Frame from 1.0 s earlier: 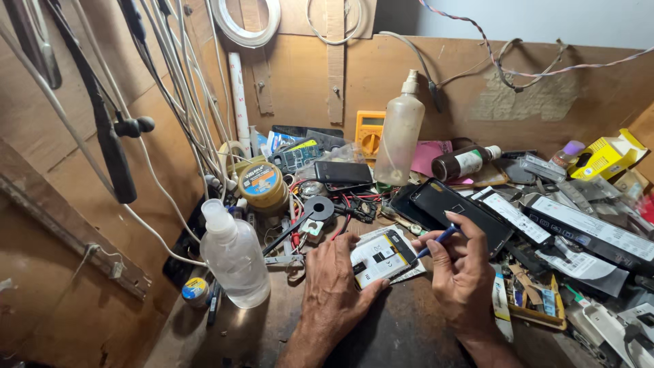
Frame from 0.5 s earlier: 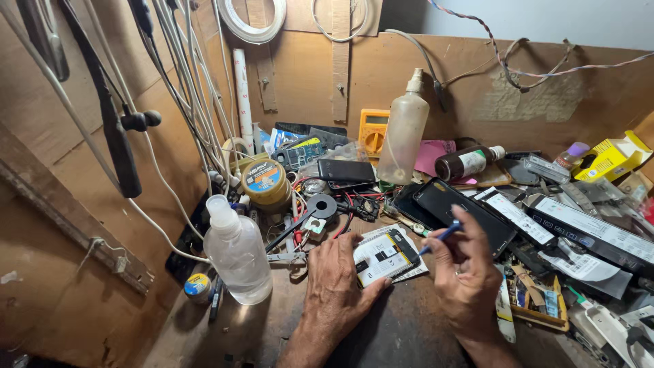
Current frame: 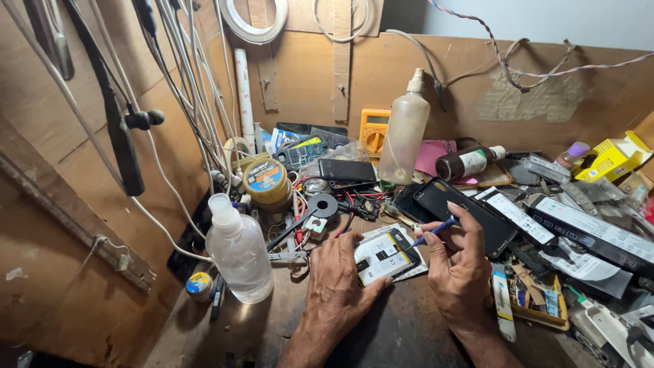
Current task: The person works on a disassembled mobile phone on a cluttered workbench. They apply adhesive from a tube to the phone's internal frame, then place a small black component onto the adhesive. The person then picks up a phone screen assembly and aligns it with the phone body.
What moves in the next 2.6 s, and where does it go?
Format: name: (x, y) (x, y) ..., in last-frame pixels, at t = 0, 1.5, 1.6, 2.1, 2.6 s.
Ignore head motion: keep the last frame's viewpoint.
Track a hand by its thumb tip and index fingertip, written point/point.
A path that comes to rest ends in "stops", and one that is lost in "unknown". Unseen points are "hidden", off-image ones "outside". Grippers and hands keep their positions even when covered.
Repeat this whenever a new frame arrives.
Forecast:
left hand: (388, 283)/(358, 236) (296, 251)/(307, 233) (296, 251)/(307, 232) (296, 246)/(304, 231) (312, 244)/(316, 232)
right hand: (427, 235)/(450, 204) (411, 236)/(430, 204) stops

